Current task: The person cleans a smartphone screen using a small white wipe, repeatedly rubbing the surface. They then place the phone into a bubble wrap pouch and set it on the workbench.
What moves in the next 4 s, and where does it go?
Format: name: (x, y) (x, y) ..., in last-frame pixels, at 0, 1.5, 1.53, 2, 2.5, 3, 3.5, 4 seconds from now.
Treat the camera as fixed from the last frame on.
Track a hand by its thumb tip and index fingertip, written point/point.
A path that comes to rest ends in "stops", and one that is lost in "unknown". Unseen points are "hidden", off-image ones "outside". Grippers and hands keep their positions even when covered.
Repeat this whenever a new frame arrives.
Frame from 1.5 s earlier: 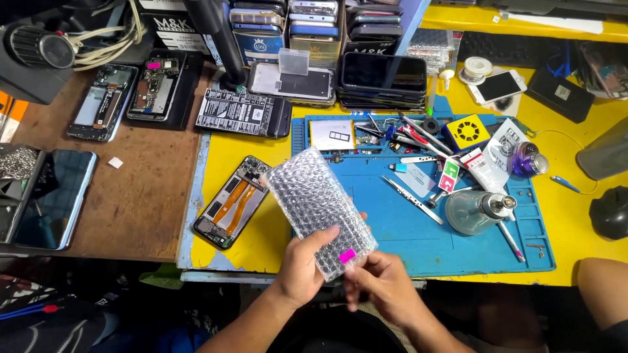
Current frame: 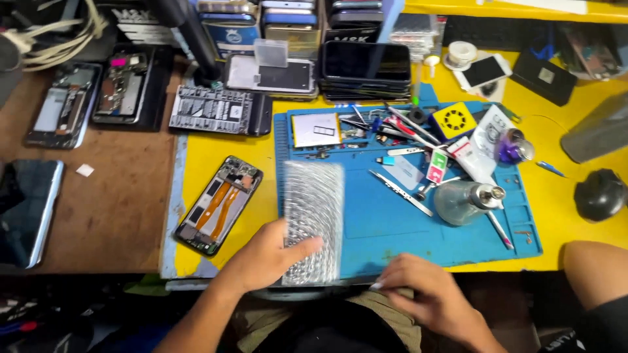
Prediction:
bubble wrap pouch: (313, 222) (308, 236) stops
left hand: (318, 237)/(289, 241) (207, 351)/(205, 342) (207, 347)/(205, 340) outside outside (193, 351)/(194, 345) outside (193, 335)/(197, 326)
right hand: (382, 294)/(378, 289) (319, 327)/(309, 317) (319, 326)/(310, 316) (338, 312)/(333, 303) outside/(307, 350) (322, 348)/(302, 336) (357, 305)/(361, 283) (360, 301)/(363, 281)

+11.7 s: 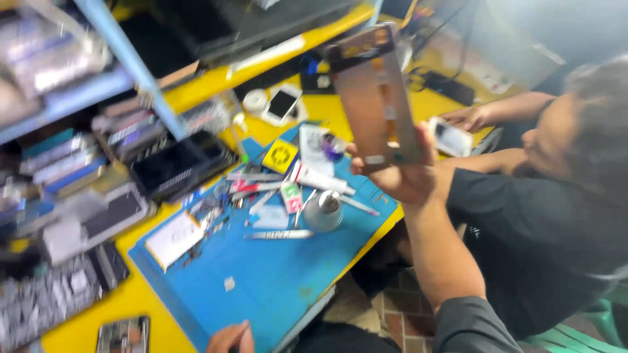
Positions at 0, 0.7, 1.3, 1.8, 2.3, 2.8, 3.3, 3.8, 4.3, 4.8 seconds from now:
black smartphone screen: (377, 100) (384, 229) (271, 302) stops
green and pink wipe packet: (291, 197) (291, 197) (291, 197) (291, 197) (262, 214) (231, 233) (197, 253) (219, 255) (219, 255) (216, 263)
left hand: (248, 329)/(246, 321) outside/(234, 349) outside (270, 242)/(273, 242) (294, 227)/(296, 223) (235, 254)/(240, 250) (195, 245)/(205, 245) (220, 256)/(214, 243) (211, 256)/(214, 252) (217, 253)/(222, 258)
right hand: (419, 124)/(378, 118) (399, 263)/(385, 222) (300, 304)/(269, 292) (299, 307)/(279, 282) (328, 257)/(324, 248) (245, 248)/(237, 247) (214, 246)/(210, 246) (221, 245)/(223, 240) (221, 258)/(214, 252) (229, 258)/(233, 260)

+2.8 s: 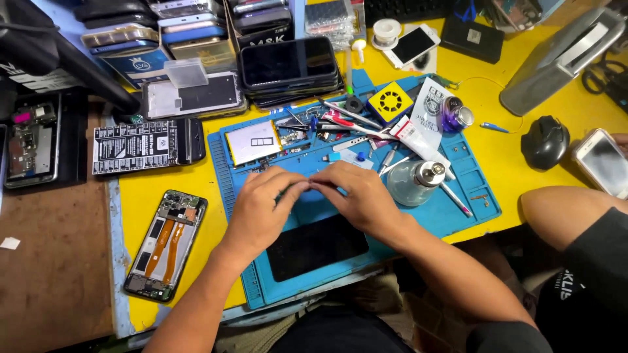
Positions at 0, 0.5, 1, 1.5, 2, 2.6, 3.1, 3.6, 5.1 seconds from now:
green and pink wipe packet: (304, 163) (265, 167) (285, 178) (286, 178) (279, 185) (270, 177) (275, 185) (273, 173) (328, 187)
small white wipe: hidden hidden hidden hidden hidden hidden hidden (322, 142) (446, 169)
left hand: (305, 182)/(310, 182) (269, 157)/(276, 162) (290, 178)/(289, 162) (281, 175)/(285, 172) (287, 174)/(289, 182) (267, 159)/(280, 167) (282, 165)/(287, 161) (278, 165)/(283, 156) (316, 277)/(317, 226)
right hand: (316, 182)/(310, 177) (286, 167)/(283, 164) (293, 168)/(296, 164) (288, 181)/(285, 172) (296, 185)/(298, 189) (291, 193)/(292, 193) (290, 177)/(287, 167) (321, 147)/(325, 133) (454, 177)/(450, 170)

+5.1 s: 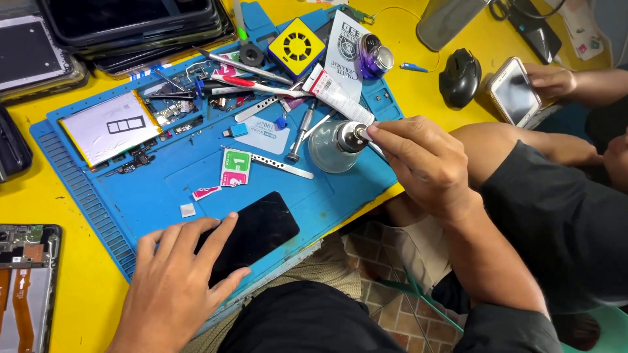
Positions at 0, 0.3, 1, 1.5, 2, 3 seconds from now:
small white wipe: (367, 130) (364, 133) (362, 133) (360, 132) (304, 199) (226, 279)
left hand: (244, 274)/(232, 217) (246, 271)/(234, 214) (256, 271)/(239, 213) (240, 280)/(196, 235) (198, 296)/(172, 262) (178, 286)/(178, 255)
right hand: (377, 139)/(371, 131) (377, 142)/(367, 134) (372, 140)/(364, 134) (369, 141)/(363, 134) (320, 196)/(308, 196) (249, 298)/(226, 279)

